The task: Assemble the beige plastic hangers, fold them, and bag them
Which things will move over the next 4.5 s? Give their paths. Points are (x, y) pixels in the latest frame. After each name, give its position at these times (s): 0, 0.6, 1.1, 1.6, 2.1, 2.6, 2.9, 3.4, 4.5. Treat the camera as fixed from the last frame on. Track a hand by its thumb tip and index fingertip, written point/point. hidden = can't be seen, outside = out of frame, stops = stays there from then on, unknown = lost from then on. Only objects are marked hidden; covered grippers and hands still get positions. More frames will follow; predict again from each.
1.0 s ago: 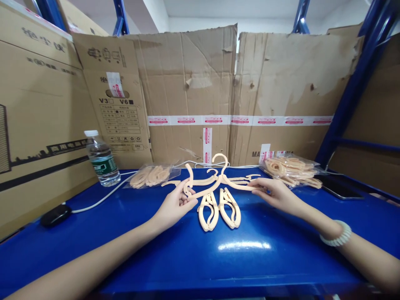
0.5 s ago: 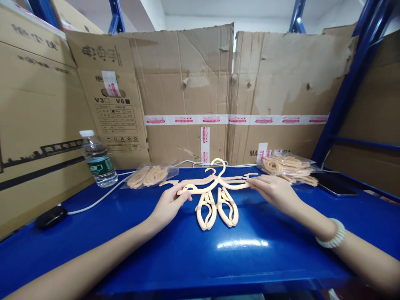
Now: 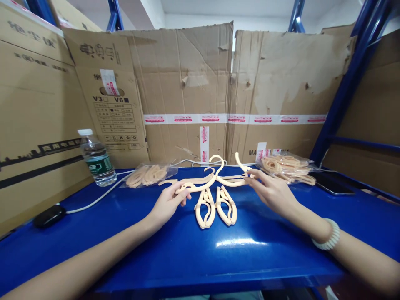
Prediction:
beige folding plastic hanger: (215, 178) (217, 208) (217, 210) (218, 201) (219, 201) (220, 204) (222, 205) (241, 203) (253, 207)
left hand: (192, 189)/(192, 190) (196, 191)/(197, 186) (203, 197)/(201, 188) (206, 209)/(213, 195) (209, 218)/(219, 199) (209, 217)/(217, 200) (206, 218)/(213, 212) (205, 223)/(218, 218) (216, 251)/(230, 219)
right hand: (255, 183)/(245, 180) (247, 182)/(244, 173) (234, 211)/(228, 211) (238, 214)/(223, 196) (235, 220)/(220, 198) (235, 224)/(221, 204) (238, 224)/(221, 203) (250, 218)/(237, 200) (245, 209)/(238, 204)

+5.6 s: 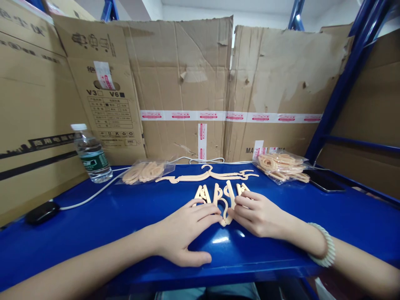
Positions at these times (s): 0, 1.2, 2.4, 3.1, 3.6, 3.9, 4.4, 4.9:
beige folding plastic hanger: (201, 203) (201, 203) (192, 198) (189, 197) stops
beige folding plastic hanger: (224, 204) (221, 207) (211, 197) stops
beige folding plastic hanger: (246, 201) (246, 201) (228, 198) stops
beige folding plastic hanger: (209, 174) (209, 174) (209, 174) (209, 174) (209, 174) (209, 174) (215, 174) (228, 155)
left hand: (211, 262)/(227, 222) (208, 264)/(223, 224) (209, 235)/(218, 208) (191, 198)/(199, 189) (179, 194)/(187, 187) (180, 193)/(187, 187) (185, 191)/(190, 189) (185, 190)/(188, 183)
right hand: (234, 215)/(238, 218) (229, 220)/(230, 219) (228, 218)/(216, 193) (246, 174)/(240, 171) (243, 183)/(234, 176) (243, 182)/(232, 178) (240, 182)/(238, 184) (251, 171)/(254, 171)

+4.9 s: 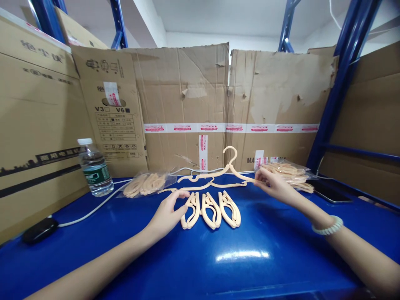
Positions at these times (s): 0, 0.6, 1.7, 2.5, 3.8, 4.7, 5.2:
beige folding plastic hanger: (229, 167) (215, 184) (212, 183) (219, 225) (217, 225) (250, 202) (249, 207)
left hand: (187, 204)/(190, 197) (194, 206)/(198, 193) (194, 202)/(195, 190) (202, 212)/(198, 207) (209, 223)/(209, 223) (197, 209)/(199, 201) (207, 240)/(213, 214)
right hand: (254, 182)/(257, 183) (245, 198)/(241, 197) (243, 194)/(240, 186) (239, 197)/(241, 189) (236, 236)/(218, 215) (246, 196)/(241, 195) (251, 220)/(240, 198)

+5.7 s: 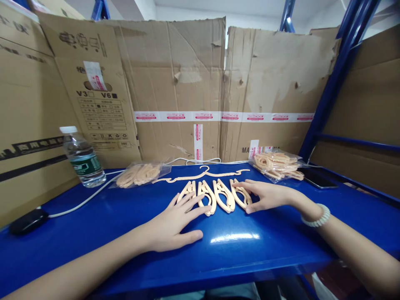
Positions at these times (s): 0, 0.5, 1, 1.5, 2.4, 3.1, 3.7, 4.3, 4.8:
beige folding plastic hanger: (206, 173) (206, 173) (206, 173) (206, 173) (206, 173) (206, 173) (213, 168) (218, 153) (200, 174)
right hand: (246, 213)/(232, 185) (249, 215)/(231, 181) (240, 220)/(222, 194) (236, 209)/(224, 194) (240, 178)/(235, 175) (240, 178)/(233, 173) (240, 176)/(241, 178) (249, 171)/(247, 170) (238, 180)/(234, 180)

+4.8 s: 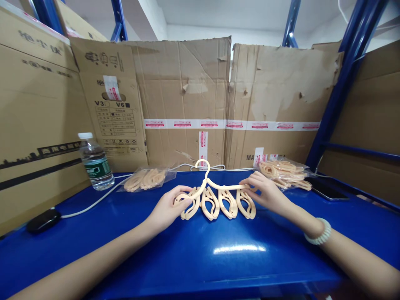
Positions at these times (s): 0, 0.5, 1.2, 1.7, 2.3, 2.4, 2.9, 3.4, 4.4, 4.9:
beige folding plastic hanger: (206, 181) (206, 180) (211, 186) (216, 218) (211, 216) (212, 215) (214, 208) (215, 210) (218, 216) (248, 191)
left hand: (194, 199)/(194, 192) (194, 197)/(194, 194) (195, 199)/(195, 196) (199, 202)/(194, 186) (204, 208)/(195, 206) (203, 209)/(197, 208) (203, 216)/(207, 209) (209, 223)/(211, 207) (208, 228)/(214, 207) (202, 223)/(211, 202)
right hand: (243, 188)/(240, 188) (246, 187)/(239, 187) (245, 184)/(238, 178) (239, 189)/(240, 176) (231, 225)/(216, 210) (231, 226)/(216, 209) (231, 226)/(217, 202) (232, 232)/(216, 206) (234, 228)/(217, 211) (253, 189)/(242, 187)

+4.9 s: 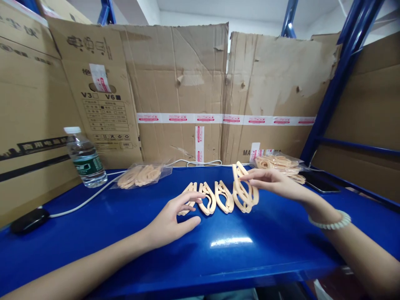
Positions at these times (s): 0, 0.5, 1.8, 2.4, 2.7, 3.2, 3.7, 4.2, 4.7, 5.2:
beige folding plastic hanger: (187, 199) (187, 199) (187, 198) (181, 184) (181, 173) stops
beige folding plastic hanger: (206, 199) (206, 199) (207, 198) (196, 183) (195, 173) stops
beige folding plastic hanger: (224, 197) (224, 197) (224, 196) (211, 182) (208, 172) stops
beige folding plastic hanger: (242, 198) (242, 198) (241, 195) (225, 181) (220, 171) stops
beige folding plastic hanger: (245, 186) (261, 195) (259, 196) (240, 180) (233, 171) stops
clear plastic bag: (145, 175) (145, 175) (145, 175) (145, 175) (145, 175) (145, 175) (146, 173) (148, 173) (160, 170) (230, 207)
left hand: (198, 218)/(207, 197) (197, 212)/(205, 195) (212, 234)/(213, 203) (207, 203)/(205, 186) (203, 188)/(202, 175) (198, 184)/(199, 175) (173, 178)/(178, 169) (167, 176)/(170, 173) (171, 174)/(176, 176) (195, 206)/(200, 214)
right hand: (250, 184)/(239, 182) (263, 200)/(254, 195) (235, 221)/(227, 197) (213, 200)/(209, 183) (209, 184)/(206, 173) (211, 179)/(210, 171) (220, 182)/(216, 180) (220, 185)/(221, 187) (224, 181)/(224, 184) (229, 168)/(226, 168)

